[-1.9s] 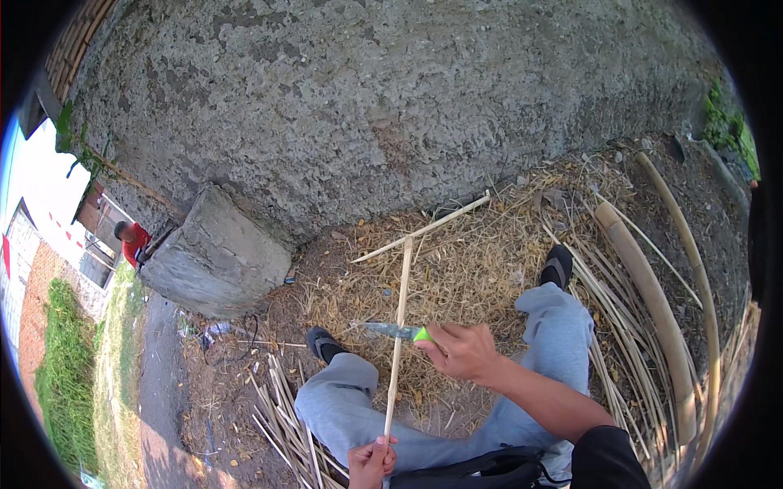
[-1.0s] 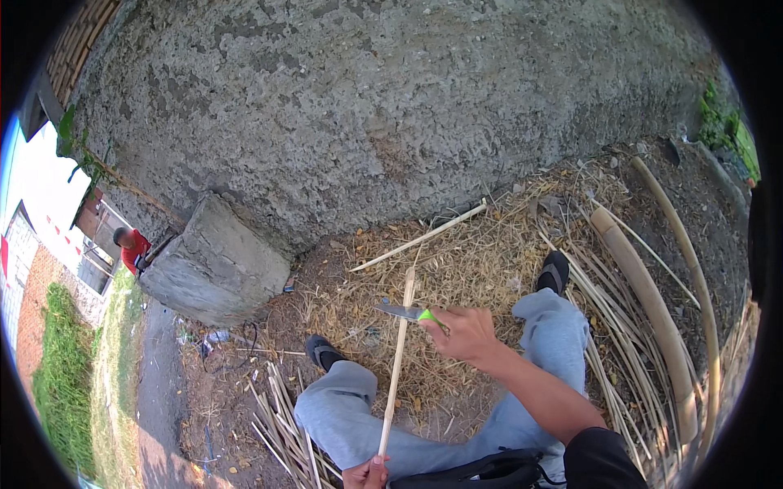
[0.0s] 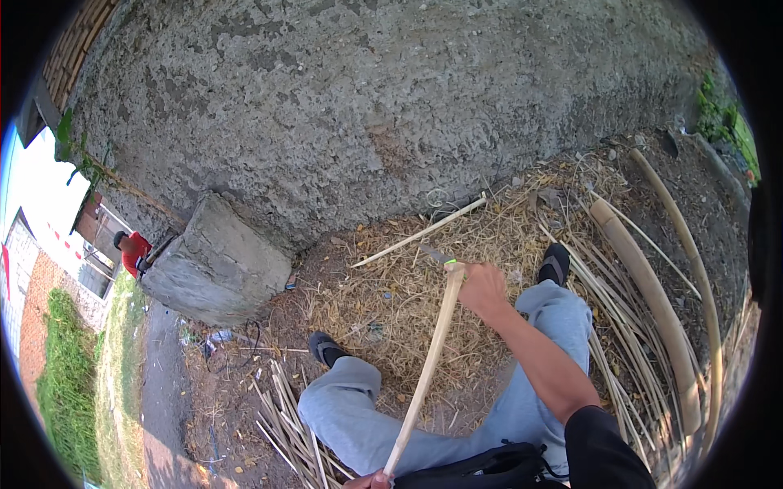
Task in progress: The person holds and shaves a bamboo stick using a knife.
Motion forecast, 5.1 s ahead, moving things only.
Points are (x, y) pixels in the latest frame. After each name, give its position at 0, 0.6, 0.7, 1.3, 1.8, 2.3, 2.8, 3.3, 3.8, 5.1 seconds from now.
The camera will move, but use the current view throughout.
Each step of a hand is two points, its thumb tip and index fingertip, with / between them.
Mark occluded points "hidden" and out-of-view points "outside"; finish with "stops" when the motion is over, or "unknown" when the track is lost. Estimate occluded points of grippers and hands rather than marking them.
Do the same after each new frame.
green-handled knife: (444, 260) (461, 279) (463, 276) (482, 274) (480, 276) (421, 339) (395, 362) (394, 371) (394, 363) (413, 323)
flat bamboo stick: (426, 379) (390, 366) (388, 364) (405, 357) (403, 349) (402, 343) (394, 332) (386, 329) (388, 331) (395, 344)
left hand: (378, 472)/outside (364, 458)/(371, 470) (361, 455)/(367, 461) (366, 436)/(360, 431) (365, 431)/(361, 425) (377, 420)/(365, 418) (379, 412)/(381, 413) (376, 412)/(380, 413) (379, 414)/(381, 416) (372, 433)/(364, 426)
right hand: (446, 275)/(455, 277) (460, 280)/(454, 295) (457, 283)/(454, 293) (464, 291)/(466, 285) (462, 294)/(467, 297) (426, 348)/(444, 346) (409, 376)/(422, 366) (409, 382)/(415, 367) (408, 374)/(420, 364) (421, 347)/(429, 336)

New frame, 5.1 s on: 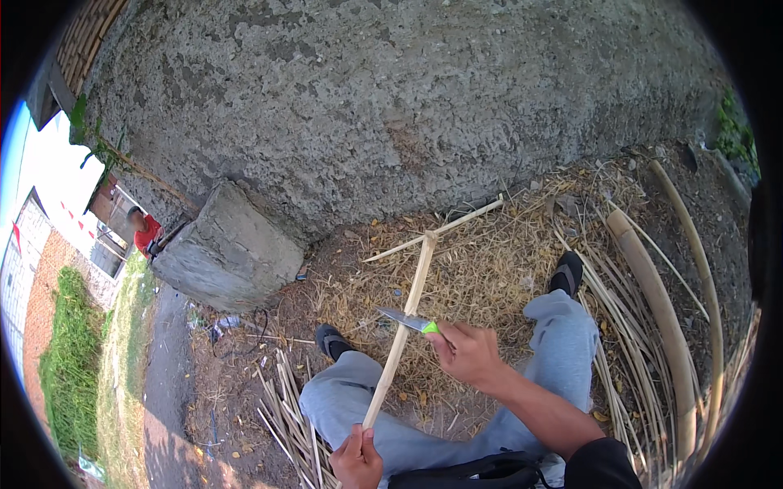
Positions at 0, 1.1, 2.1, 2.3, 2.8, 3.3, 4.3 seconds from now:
green-handled knife: (418, 323) (430, 293) (383, 389) (391, 355) (399, 332) (421, 305) (388, 392)
flat bamboo stick: (399, 342) (393, 373) (385, 345) (384, 341) (380, 354) (393, 373) (382, 339)
left hand: (368, 430)/(361, 422) (355, 454)/(350, 446) (362, 422)/(372, 435) (365, 421)/(374, 437) (364, 435)/(374, 450) (366, 453)/(375, 469) (366, 423)/(374, 435)
right hand: (425, 348)/(433, 336) (437, 313)/(444, 305) (399, 393)/(402, 379) (407, 368)/(413, 356) (414, 349)/(421, 339) (424, 331)/(430, 319) (405, 389)/(412, 376)

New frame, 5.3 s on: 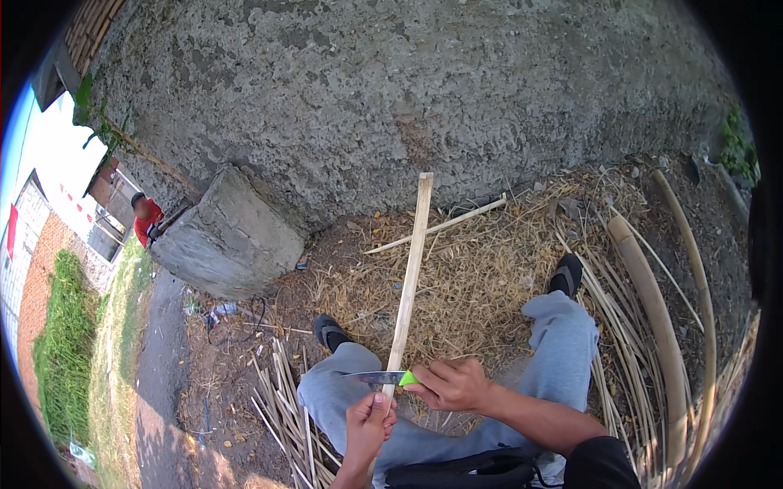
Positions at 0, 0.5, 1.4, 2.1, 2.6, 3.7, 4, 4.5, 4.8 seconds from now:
green-handled knife: (395, 378) (393, 372) (414, 330) (414, 329) (419, 325) (429, 310) (436, 283) (465, 270) (484, 266)
flat bamboo stick: (405, 312) (401, 311) (409, 311) (407, 316) (409, 335) (405, 356) (398, 358) (395, 355) (383, 352)
left hand: (381, 394)/(394, 408) (381, 391)/(395, 406) (385, 398)/(397, 413) (381, 412)/(384, 424) (381, 423)/(388, 435) (368, 442)/(373, 455) (366, 445)/(371, 461) (356, 449)/(360, 464) (348, 435)/(354, 451)
right hand: (413, 382)/(421, 366) (411, 373)/(421, 362) (429, 338)/(439, 328) (425, 347)/(434, 336) (430, 345)/(438, 334) (433, 337)/(442, 328) (440, 310)/(447, 301) (471, 279)/(472, 287) (490, 268)/(477, 285)

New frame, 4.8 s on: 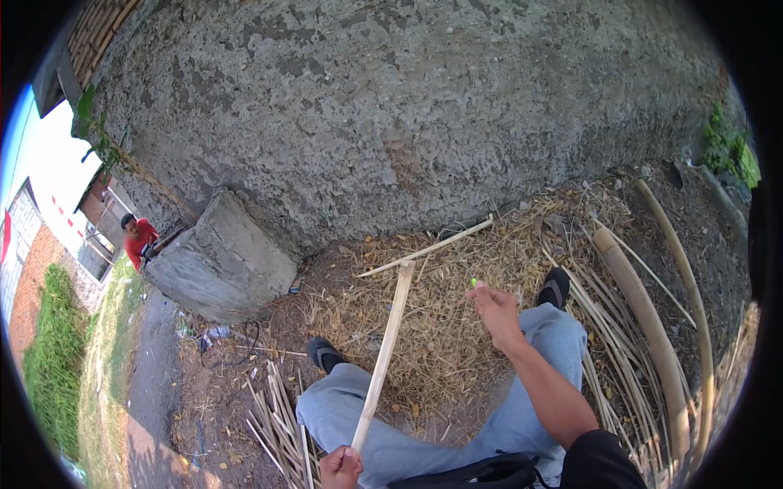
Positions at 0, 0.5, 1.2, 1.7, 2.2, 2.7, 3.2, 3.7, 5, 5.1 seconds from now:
green-handled knife: (475, 282) (485, 274) (471, 275) (471, 279) (467, 284) (484, 281) (423, 352) (407, 373) (395, 373) (395, 374)
flat bamboo stick: (382, 367) (402, 366) (402, 376) (404, 379) (400, 384) (350, 367) (380, 356) (391, 354) (393, 343) (393, 344)
left hand: (350, 448)/(357, 463) (354, 440)/(360, 453) (356, 445)/(360, 460) (349, 446)/(351, 457) (338, 449)/(340, 452) (313, 443)/(315, 447) (355, 434)/(363, 446) (368, 436)/(379, 446) (376, 425)/(386, 439) (377, 427)/(386, 441)
right hand: (480, 283)/(469, 300) (465, 290)/(463, 285) (456, 294)/(453, 302) (465, 298)/(464, 306) (466, 308)/(474, 313) (474, 296)/(483, 286) (433, 360)/(434, 352) (417, 387)/(420, 365) (407, 384)/(421, 377) (408, 384)/(420, 378)

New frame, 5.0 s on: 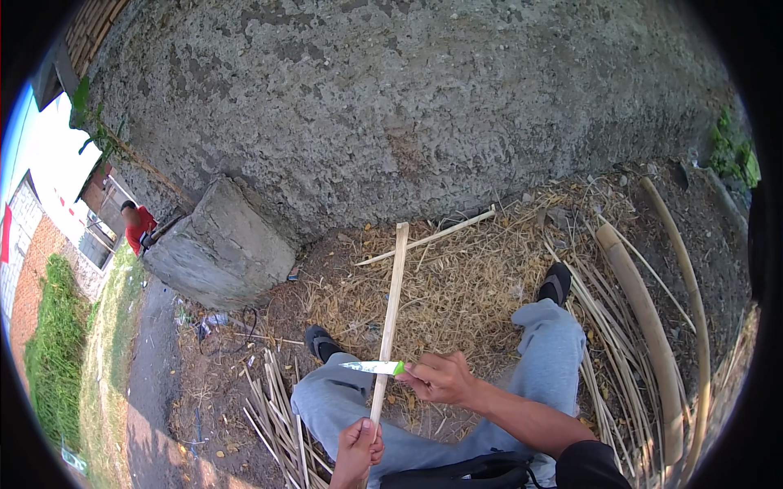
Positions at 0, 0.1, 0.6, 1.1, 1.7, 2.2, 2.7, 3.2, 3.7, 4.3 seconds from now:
green-handled knife: (389, 368) (389, 369) (393, 349) (400, 325) (482, 270) (491, 265) (527, 252) (505, 263) (495, 278) (523, 261)
flat bamboo stick: (388, 336) (388, 337) (385, 358) (382, 372) (375, 390) (369, 348) (387, 305) (383, 303) (400, 309) (456, 278)
left hand: (369, 420)/(379, 434) (369, 421)/(378, 435) (367, 434)/(378, 448) (359, 452)/(368, 467) (341, 476)/outside (332, 421)/(338, 434) (366, 316)/(364, 319) (387, 310)/(385, 299) (404, 316)/(398, 295) (386, 304)/(380, 299)
right hand: (401, 379)/(415, 373) (402, 379)/(414, 374) (403, 360)/(416, 358) (407, 339)/(419, 339) (485, 268)/(487, 283) (480, 270)/(481, 287) (495, 258)/(492, 255) (480, 273)/(481, 280) (471, 285)/(475, 291) (499, 264)/(497, 274)

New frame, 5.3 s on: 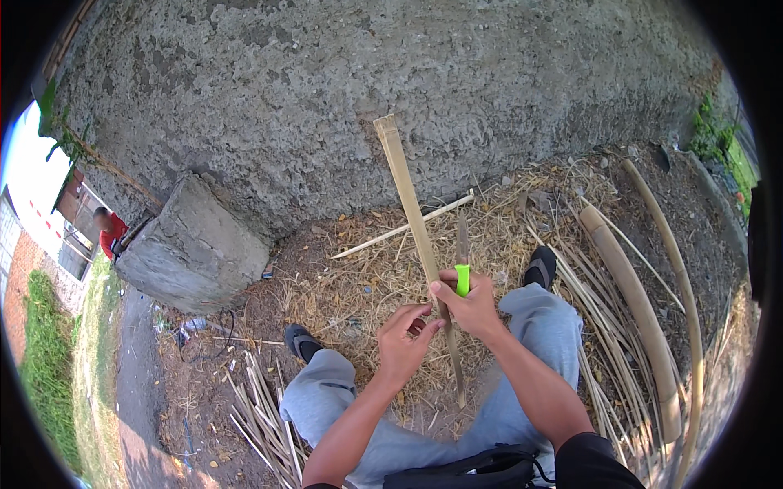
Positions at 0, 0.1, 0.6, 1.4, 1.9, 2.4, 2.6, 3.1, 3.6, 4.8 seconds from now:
green-handled knife: (462, 264) (459, 266) (452, 275) (416, 303) (396, 309) (411, 295) (413, 296) (415, 312) (400, 365) (403, 369)
flat bamboo stick: (428, 263) (427, 265) (421, 270) (380, 305) (339, 335) (331, 340) (338, 344) (341, 336) (356, 358) (366, 366)
left hand: (439, 323)/(431, 308) (436, 321)/(429, 309) (420, 321)/(422, 321) (352, 321)/(342, 268) (292, 313)/(313, 308) (249, 333)/(278, 333) (258, 335)/(286, 341) (290, 318)/(317, 326) (309, 347)/(329, 373) (322, 366)/(335, 392)
right hand: (435, 284)/(434, 280) (431, 287)/(431, 283) (427, 293)/(426, 296) (409, 328)/(391, 331) (389, 335)/(383, 331) (403, 315)/(407, 329) (404, 315)/(408, 331) (413, 323)/(415, 332) (406, 377)/(415, 372) (408, 381)/(421, 386)

